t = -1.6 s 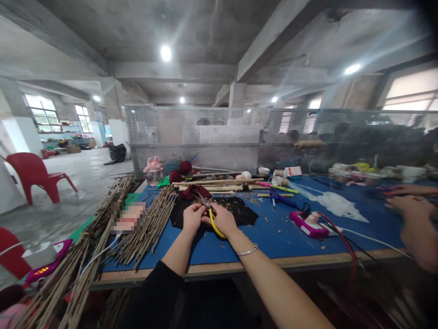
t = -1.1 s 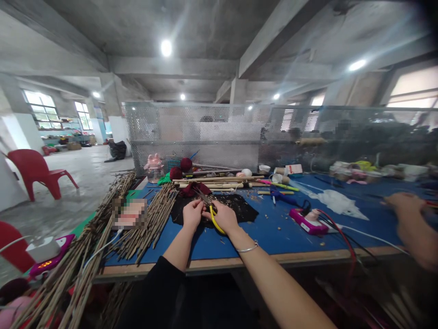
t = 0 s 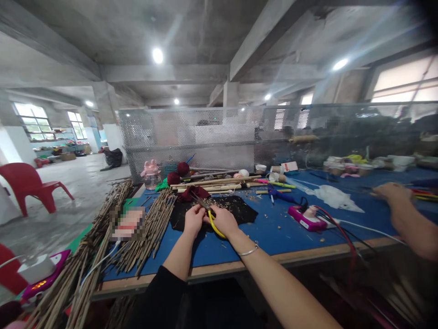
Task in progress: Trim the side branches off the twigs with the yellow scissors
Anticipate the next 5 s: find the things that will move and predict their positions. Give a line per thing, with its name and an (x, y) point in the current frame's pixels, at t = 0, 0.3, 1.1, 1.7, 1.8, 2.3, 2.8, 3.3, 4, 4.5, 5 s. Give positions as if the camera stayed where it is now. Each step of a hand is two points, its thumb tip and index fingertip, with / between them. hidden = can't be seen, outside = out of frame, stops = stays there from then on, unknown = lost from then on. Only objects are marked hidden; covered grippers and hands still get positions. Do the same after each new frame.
right hand: (204, 218)/(209, 211) (205, 219)/(210, 209) (205, 219)/(209, 207) (204, 218)/(209, 210) (204, 217)/(211, 210) (204, 218)/(209, 210) (205, 220)/(209, 208) (209, 218)/(209, 211) (214, 218)/(211, 212) (213, 217)/(213, 213) (209, 222)/(211, 209)

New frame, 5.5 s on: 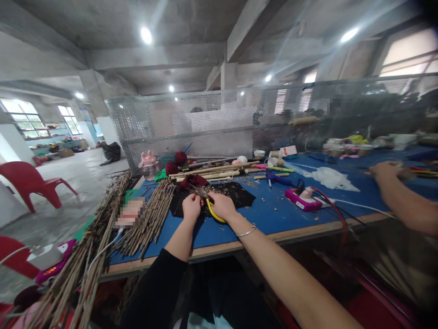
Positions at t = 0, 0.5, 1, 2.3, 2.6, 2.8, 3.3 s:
yellow and red handled scissors: (211, 205) (211, 204) (211, 205) (216, 197) stops
left hand: (200, 195)/(202, 199) (199, 195)/(203, 194) (198, 195)/(202, 194) (176, 196)/(175, 195) (167, 213)/(165, 209) (169, 209)/(166, 205) (182, 185)/(179, 186)
right hand: (210, 203)/(208, 199) (212, 204)/(209, 196) (212, 204)/(207, 197) (217, 197)/(217, 189) (217, 198)/(217, 190) (216, 198)/(217, 191) (218, 197)/(220, 190)

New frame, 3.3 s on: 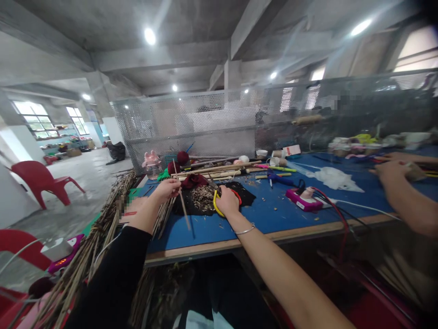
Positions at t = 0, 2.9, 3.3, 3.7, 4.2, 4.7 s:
yellow and red handled scissors: (216, 196) (217, 197) (217, 196) (216, 197) (217, 196) (224, 189)
straight brown twig: (182, 196) (183, 217) stops
long thin brown twig: hidden hidden hidden hidden (167, 180) (211, 212)
left hand: (183, 184)/(180, 185) (168, 203)/(166, 202) (165, 192)/(160, 198) unknown

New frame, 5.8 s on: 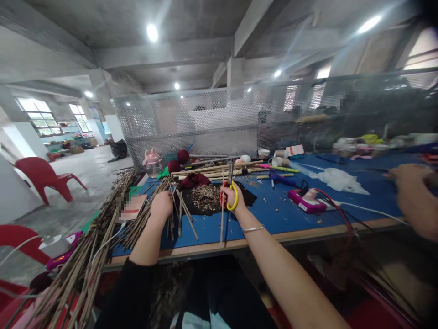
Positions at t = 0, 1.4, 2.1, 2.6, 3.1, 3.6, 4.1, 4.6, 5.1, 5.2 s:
yellow and red handled scissors: (230, 187) (219, 194) (224, 191) (227, 191) (225, 192) (227, 190) (225, 191) (237, 188) (221, 192) (221, 192)
long thin brown twig: (222, 208) (214, 200) (215, 187) (209, 187) (207, 189) (210, 196) stops
left hand: (173, 200)/(173, 198) (197, 181)/(201, 183) (195, 178)/(199, 180) (189, 183)/(198, 186) (192, 182)/(197, 194) (208, 186)/(211, 198) (204, 186)/(208, 194) (211, 189)/(210, 195) (207, 188)/(204, 194) (209, 188)/(206, 195)
right hand: (222, 187)/(224, 183) (211, 198)/(208, 191) (216, 190)/(213, 183) (221, 184)/(219, 184) (219, 185)/(218, 185) (218, 185)/(220, 186) (216, 189)/(216, 186) (232, 183)/(235, 184) (214, 192)/(214, 190) (213, 194)/(214, 190)

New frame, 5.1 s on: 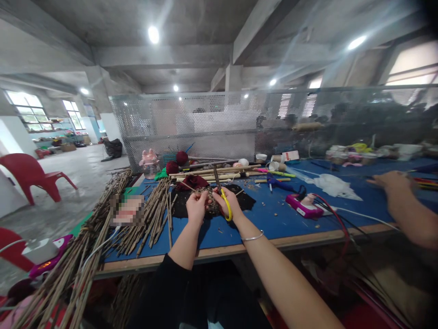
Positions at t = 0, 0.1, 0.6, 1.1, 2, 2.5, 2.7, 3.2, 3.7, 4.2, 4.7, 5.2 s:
yellow and red handled scissors: (222, 195) (221, 195) (227, 194) (226, 193) (232, 191) (228, 192) (229, 192) (224, 192) (224, 185) (218, 198) (225, 199) (221, 201)
long thin brown twig: (207, 197) (208, 198) (210, 195) (212, 198) hidden hidden hidden (215, 195) (207, 187) (197, 191) (194, 189) (193, 194)
short pale twig piece: hidden hidden hidden hidden hidden hidden hidden (187, 207) (201, 196) (203, 202) hidden hidden
left hand: (207, 191)/(204, 197) (209, 191)/(206, 198) (203, 190)/(204, 193) (216, 197)/(216, 202) (232, 214)/(229, 212) (207, 196)/(209, 203) (198, 203)/(198, 210) (181, 199)/(186, 207) (205, 189)/(208, 191) (206, 193)/(206, 190) (195, 189)/(197, 186) (195, 193)/(198, 191)
right hand: (215, 195)/(214, 193) (213, 197)/(214, 193) (218, 193)/(220, 189) (217, 193)/(220, 189) (224, 188)/(226, 185) (219, 191)/(221, 186) (220, 190)/(223, 185) (215, 193)/(216, 188) (215, 180)/(214, 183) (208, 198)/(210, 190) (215, 186)/(213, 199) (215, 183)/(210, 202)

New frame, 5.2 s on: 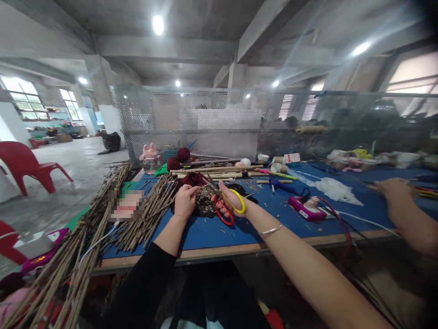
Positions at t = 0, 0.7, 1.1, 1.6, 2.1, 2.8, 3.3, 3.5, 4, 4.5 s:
yellow and red handled scissors: (225, 200) (223, 201) (223, 203) (226, 204) (224, 204) (216, 200) (216, 193) (218, 197) stops
long thin brown twig: (195, 191) (194, 193) (194, 193) (195, 193) (196, 195) (223, 205) (228, 198) (230, 196) (231, 200) (232, 199)
left hand: (197, 191)/(200, 188) (198, 193)/(201, 191) (198, 193)/(201, 191) (200, 193)/(200, 193) (201, 193)/(202, 193) (210, 195)/(209, 194) (213, 189)/(208, 193) stops
right hand: (219, 181)/(213, 201) (218, 183)/(214, 204) (217, 184)/(213, 206) (221, 184)/(215, 207) (216, 184)/(214, 205) (205, 199)/(212, 192) (207, 200)/(210, 186) (208, 205)/(211, 189) (210, 202)/(213, 195) (209, 204)/(212, 189)

